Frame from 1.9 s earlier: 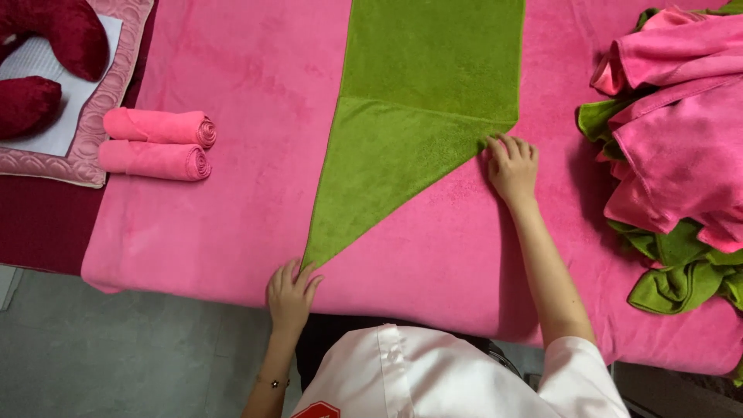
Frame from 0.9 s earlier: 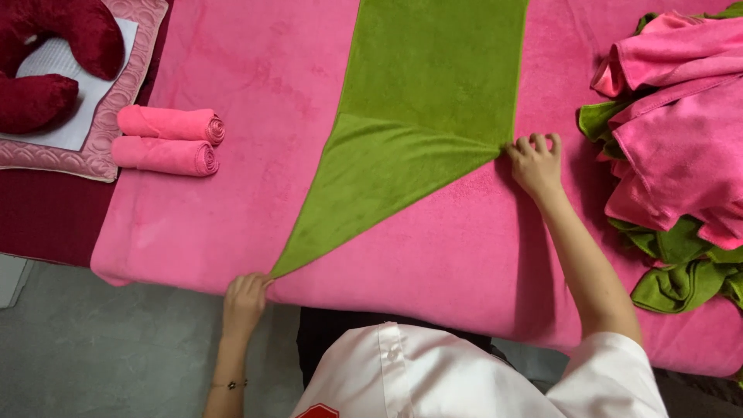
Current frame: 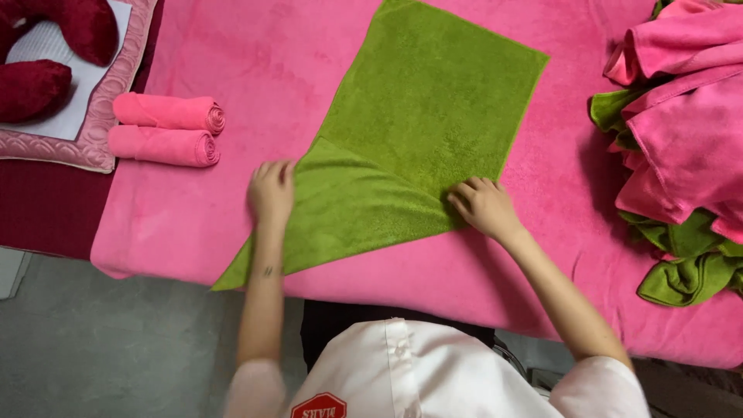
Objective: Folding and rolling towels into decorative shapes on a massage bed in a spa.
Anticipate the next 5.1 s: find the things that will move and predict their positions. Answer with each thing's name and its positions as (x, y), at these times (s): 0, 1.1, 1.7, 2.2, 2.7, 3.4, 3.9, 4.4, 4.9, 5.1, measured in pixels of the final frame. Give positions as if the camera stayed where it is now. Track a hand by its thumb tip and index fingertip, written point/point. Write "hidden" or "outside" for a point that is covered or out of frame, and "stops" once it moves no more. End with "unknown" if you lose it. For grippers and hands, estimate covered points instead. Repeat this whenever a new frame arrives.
green towel: (401, 151) (397, 157) (403, 153) (402, 146) (396, 156) (409, 164) (407, 164) (383, 154) (361, 161) (361, 159)
left hand: (292, 168)/(288, 167) (324, 142)/(319, 141) (325, 145)/(323, 142) (327, 146)/(323, 143) (356, 165)/(336, 141) (472, 252)/(465, 216) (473, 234)/(467, 225) (417, 204)/(415, 203) (325, 176)/(330, 177) (320, 174)/(325, 180)
right hand: (450, 200)/(454, 193) (374, 61)/(366, 56) outside (384, 49)/(396, 25) (448, 83)/(458, 59) (549, 86)/(562, 75) (557, 68)/(562, 75) (499, 5)/(504, 14) outside outside

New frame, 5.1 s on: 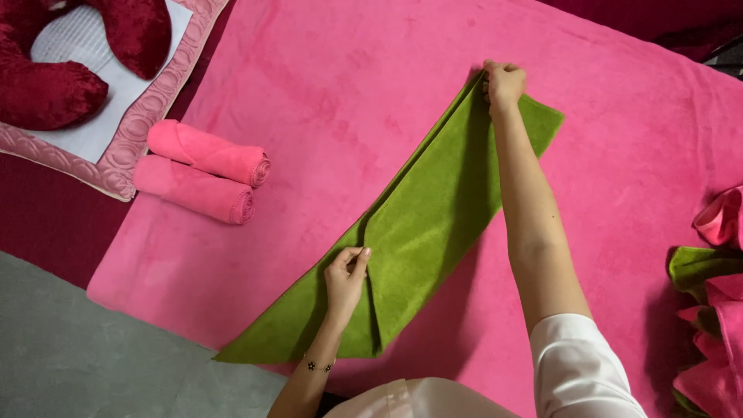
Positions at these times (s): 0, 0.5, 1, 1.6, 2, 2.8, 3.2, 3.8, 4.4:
green towel: (412, 238) (414, 232) (418, 215) (415, 216) (413, 226) (407, 233) (408, 233) (406, 239) (403, 225)
left hand: (368, 253)/(371, 257) (363, 251)/(358, 245) (438, 276)/(403, 233) (405, 279)/(379, 244) (390, 240)/(383, 210) (390, 312)/(377, 303) (382, 304)/(375, 295) (390, 312)/(382, 295) (370, 210)/(359, 205)
right hand: (487, 59)/(491, 71) (477, 64)/(478, 70) (442, 189)/(459, 158) (516, 121)/(536, 95) (374, 329)/(377, 290) (370, 351)/(391, 341) (377, 344)/(383, 344) (366, 362)/(366, 357) (383, 320)/(376, 311)

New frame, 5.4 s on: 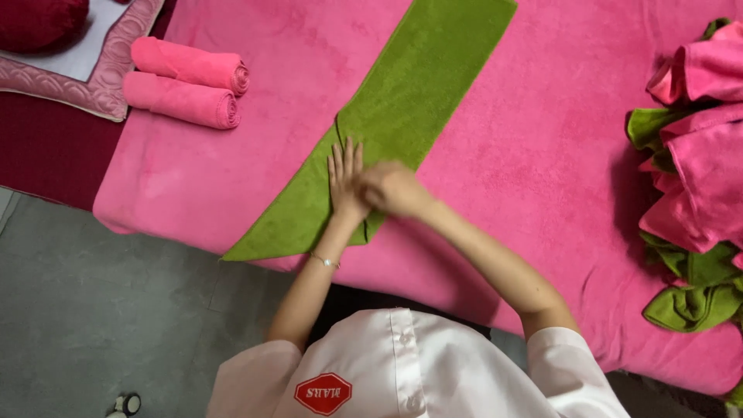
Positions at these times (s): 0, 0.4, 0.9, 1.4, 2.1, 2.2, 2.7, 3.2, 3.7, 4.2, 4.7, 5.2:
green towel: (383, 130) (375, 133) (383, 123) (388, 121) (400, 131) (399, 133) (397, 133) (390, 138) (415, 157) (490, 225) (451, 195) (449, 166)
left hand: (380, 170)/(361, 143) (382, 175)/(355, 144) (385, 183)/(361, 149) (351, 206)/(315, 178) (397, 244)/(395, 227) (397, 238)/(394, 223) (386, 231)/(386, 223) (378, 237)/(380, 231) (342, 261)/(343, 257) (308, 224)/(311, 219) (325, 172)/(323, 172) (335, 137)/(331, 135)
right hand: (361, 193)/(354, 187) (349, 101)/(347, 74) outside (417, 58)/(419, 22) (471, 113)/(459, 106) (473, 114)/(459, 109) (490, 59)/(479, 52) (514, 22)/(516, 18) (588, 77)/(591, 73) (677, 135)/(673, 134) (601, 108)/(602, 96) (607, 86)/(614, 75)

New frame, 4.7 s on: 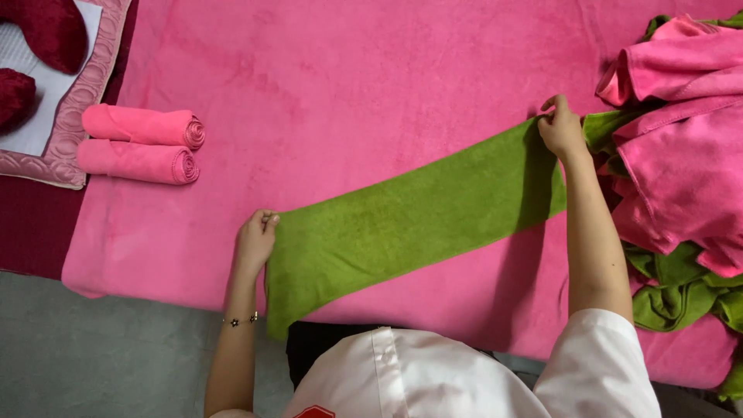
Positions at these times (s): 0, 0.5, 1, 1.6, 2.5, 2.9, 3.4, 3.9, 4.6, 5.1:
green towel: (406, 223) (400, 194) (399, 189) (397, 189) (399, 187) (411, 186) (409, 184) (397, 196) (382, 205) (369, 207)
left hand: (275, 217)/(275, 215) (281, 181)/(278, 178) (272, 260)/(267, 269) (233, 300)/(217, 288) (379, 202)/(349, 172) (376, 205)/(347, 174) (376, 201)/(347, 173) (449, 149)/(444, 144) (438, 125)/(427, 119) (406, 139)/(396, 127)
right hand: (542, 119)/(542, 108) (545, 98)/(549, 88) (479, 152)/(496, 129) (464, 190)/(480, 170) (512, 120)/(523, 95) (499, 172)/(510, 140) (561, 162)/(574, 157) (534, 166)/(541, 160) (442, 210)/(441, 209) (425, 231)/(427, 222)

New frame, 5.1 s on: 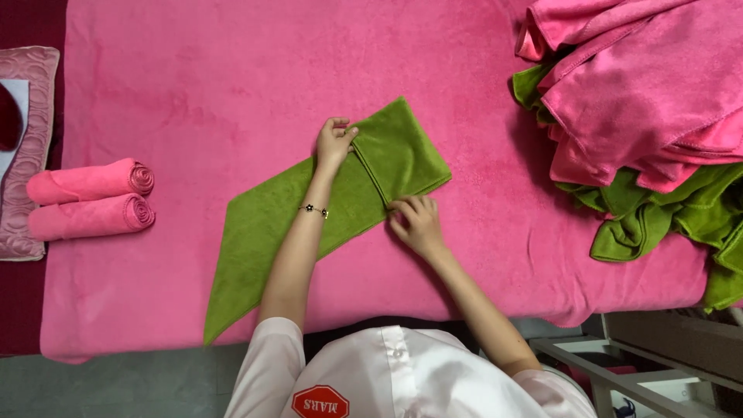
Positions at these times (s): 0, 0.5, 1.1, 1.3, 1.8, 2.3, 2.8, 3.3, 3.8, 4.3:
green towel: (334, 203) (330, 200) (328, 204) (324, 204) (337, 197) (326, 199) (325, 192) (323, 191) (324, 198) (328, 203)
left hand: (355, 129)/(343, 120) (423, 183)/(394, 138) (410, 187)/(369, 148) (374, 140)/(348, 131) (364, 129)/(351, 121) (397, 178)/(376, 142) (412, 197)/(373, 150) (399, 200)/(373, 155) (390, 176)/(368, 146) (424, 121)/(408, 135)
right hand: (393, 213)/(392, 203) (444, 186)/(452, 168) (454, 188)/(450, 160) (436, 191)/(434, 152) (399, 207)/(398, 199) (380, 146)/(380, 123) (375, 139)/(381, 111) (408, 183)/(421, 148) (438, 179)/(455, 166) (435, 184)/(443, 178)

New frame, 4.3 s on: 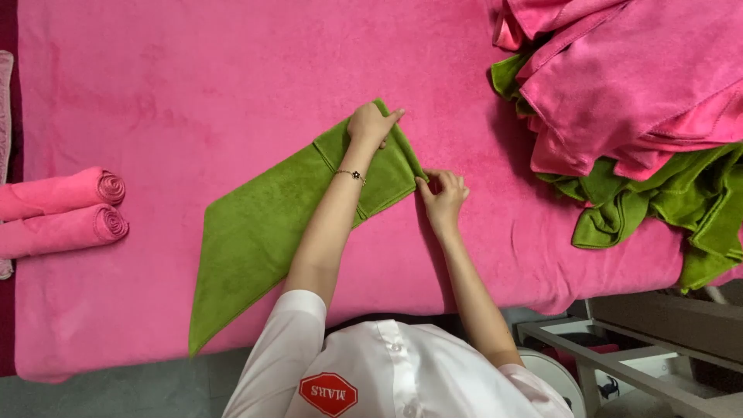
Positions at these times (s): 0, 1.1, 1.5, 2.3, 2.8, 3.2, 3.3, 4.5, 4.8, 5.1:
green towel: (308, 203) (301, 198) (299, 197) (314, 192) (316, 192) (316, 193) (319, 194) (334, 197) (338, 190) (345, 182)
left hand: (402, 114)/(387, 130) (391, 122)/(370, 121) (372, 121)/(368, 120) (368, 116)/(354, 114) (364, 125)/(357, 118) (372, 124)/(354, 105) (373, 118)/(351, 99) (368, 121)/(340, 110) (359, 121)/(329, 111) (353, 118)/(333, 113)
right hand: (417, 179)/(425, 173) (401, 173)/(414, 169) (402, 172)/(411, 169) (401, 187)/(400, 177) (395, 180)/(407, 172) (392, 184)/(404, 174) (398, 182)/(408, 174) (387, 185)/(399, 172) (389, 184)/(405, 171) (400, 181)/(409, 162)

